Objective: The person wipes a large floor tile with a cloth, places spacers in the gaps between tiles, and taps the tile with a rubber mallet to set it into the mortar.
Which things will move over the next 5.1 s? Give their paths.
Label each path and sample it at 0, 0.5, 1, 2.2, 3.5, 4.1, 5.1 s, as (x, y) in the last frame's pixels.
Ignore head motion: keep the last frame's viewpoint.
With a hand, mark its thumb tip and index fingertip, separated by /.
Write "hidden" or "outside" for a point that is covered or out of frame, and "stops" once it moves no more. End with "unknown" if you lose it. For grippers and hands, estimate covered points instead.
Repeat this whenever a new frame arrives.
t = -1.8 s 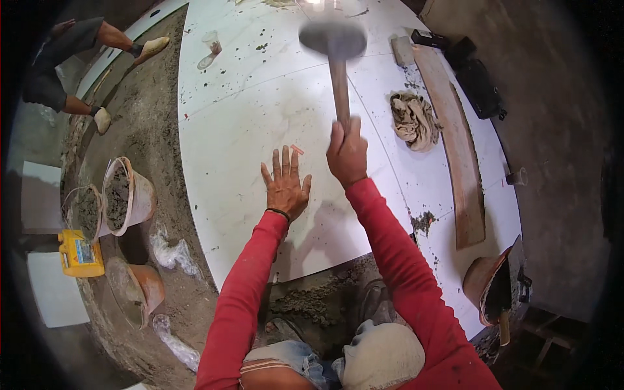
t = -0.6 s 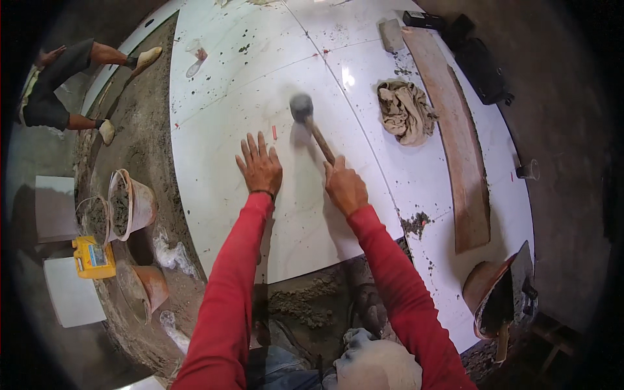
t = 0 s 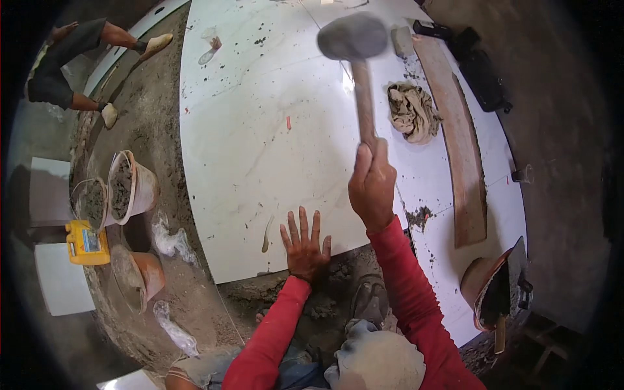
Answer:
rubber mallet with wooden handle: (359, 66) (375, 118) (344, 91) (347, 52) (295, 32) (269, 103) (229, 55)
left hand: (330, 239)/(319, 214) (337, 232)/(329, 207) (328, 231)/(319, 207) (334, 225)/(324, 199) (338, 185)/(320, 159) (348, 184)/(330, 162) unknown
right hand: (357, 151)/(366, 151) (371, 166)/(379, 166) (356, 157)/(364, 158) (340, 111)/(352, 114) (311, 96)/(321, 95) (292, 116)/(297, 116) (250, 113)/(260, 122)

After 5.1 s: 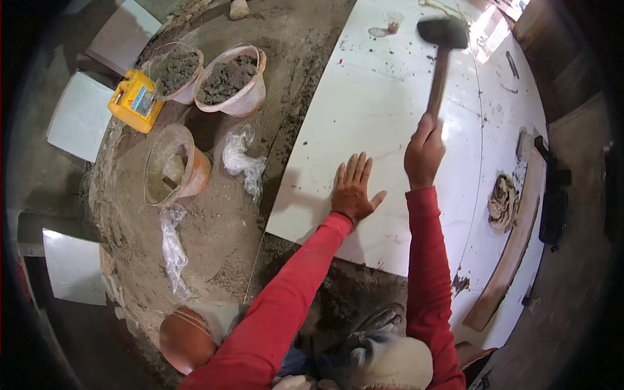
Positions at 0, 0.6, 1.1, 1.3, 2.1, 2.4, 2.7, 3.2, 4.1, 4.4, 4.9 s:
rubber mallet with wooden handle: (442, 58) (407, 82) (406, 37) (398, 90) (412, 66) (449, 45) (448, 103) (477, 111) (572, 164) (541, 231) (470, 185)
right hand: (424, 116)/(421, 127) (409, 119)/(413, 125) (399, 95)/(399, 102) (405, 121)/(411, 128) (411, 112)/(416, 118) (448, 101)/(451, 103) (440, 144)/(447, 146) (462, 138)/(463, 140) (505, 179)/(501, 173) (469, 225)/(469, 220) (471, 217)/(476, 218)

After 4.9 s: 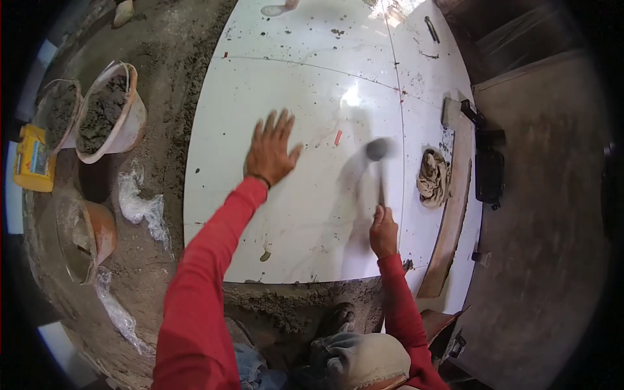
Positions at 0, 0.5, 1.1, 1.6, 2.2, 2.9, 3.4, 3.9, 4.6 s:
rubber mallet with wooden handle: (380, 170) (384, 210) (425, 266) (387, 243) (399, 230) (400, 196) (454, 206) (396, 165) (441, 126)
right hand: (389, 204)/(394, 201) (384, 248)/(387, 246) (386, 278)/(389, 274) (398, 279)/(401, 274) (377, 275)/(380, 263) (383, 256)/(385, 248) (402, 254)/(402, 241) (366, 245)/(366, 232) (382, 213)/(373, 194)

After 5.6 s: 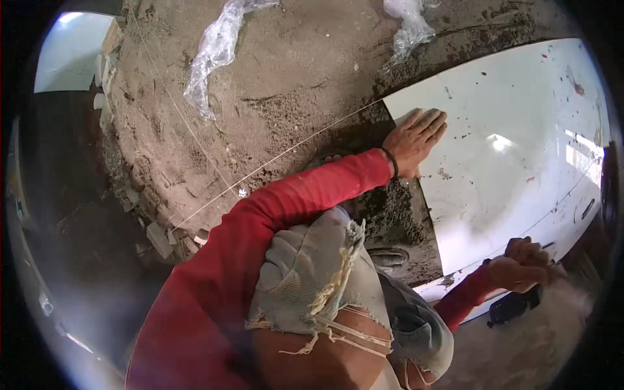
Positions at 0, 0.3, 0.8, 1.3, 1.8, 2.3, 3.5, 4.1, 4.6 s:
rubber mallet with wooden handle: (568, 293) (539, 251) (538, 203) hidden (583, 275) (599, 180) hidden (604, 195) (597, 129)
left hand: (419, 176)/(445, 128) (426, 177)/(454, 128) (426, 177)/(468, 132) (488, 159)/(505, 117) (500, 152)/(513, 107) (503, 146)/(516, 102) (515, 135)/(527, 95) (522, 129)/(536, 93) (525, 133)/(539, 96)
right hand: (535, 258)/(524, 236) (477, 226)/(476, 223) (505, 215)/(508, 214) (585, 278)/(585, 265) (566, 221)/(575, 221) (563, 196)/(560, 192) (590, 208)/(587, 202) (576, 195)/(568, 193) (567, 134)/(562, 139)

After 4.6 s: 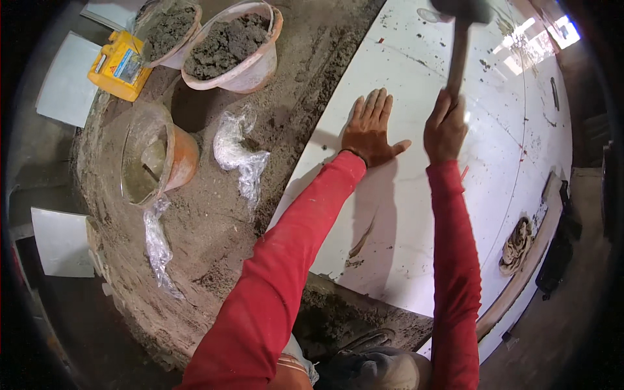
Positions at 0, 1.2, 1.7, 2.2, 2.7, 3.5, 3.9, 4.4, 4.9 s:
rubber mallet with wooden handle: (460, 35) (533, 174) (554, 159) (597, 189) (512, 169) (496, 244) (483, 286) (477, 280) (448, 298)
left hand: (409, 142)/(390, 94) (412, 140)/(402, 104) (449, 156)/(450, 120) (455, 153)/(457, 119) (461, 148)/(464, 115) (427, 248)/(441, 223) (419, 246)/(433, 222) (421, 245)/(435, 221) unknown
right hand: (439, 94)/(443, 102) (505, 200)/(506, 199) (518, 197)/(518, 197) (570, 202)/(564, 200) (507, 196)/(510, 200) (471, 269)/(474, 273) (452, 305)/(454, 307) (440, 312)/(441, 314) (423, 322)/(425, 322)

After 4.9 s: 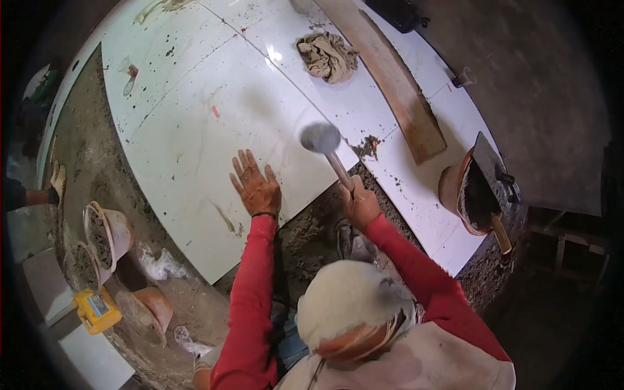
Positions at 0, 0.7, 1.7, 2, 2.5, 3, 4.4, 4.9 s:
rubber mallet with wooden handle: (330, 155) (363, 178) (279, 111) (282, 103) (307, 121) (315, 162) (414, 172) (414, 172)
right hand: (341, 190)/(350, 185) (351, 197)/(357, 189) (306, 163)/(314, 158) (298, 156)/(310, 153) (325, 166)/(332, 163) (329, 191)/(335, 185) (407, 208)/(400, 214) (409, 207)/(403, 215)

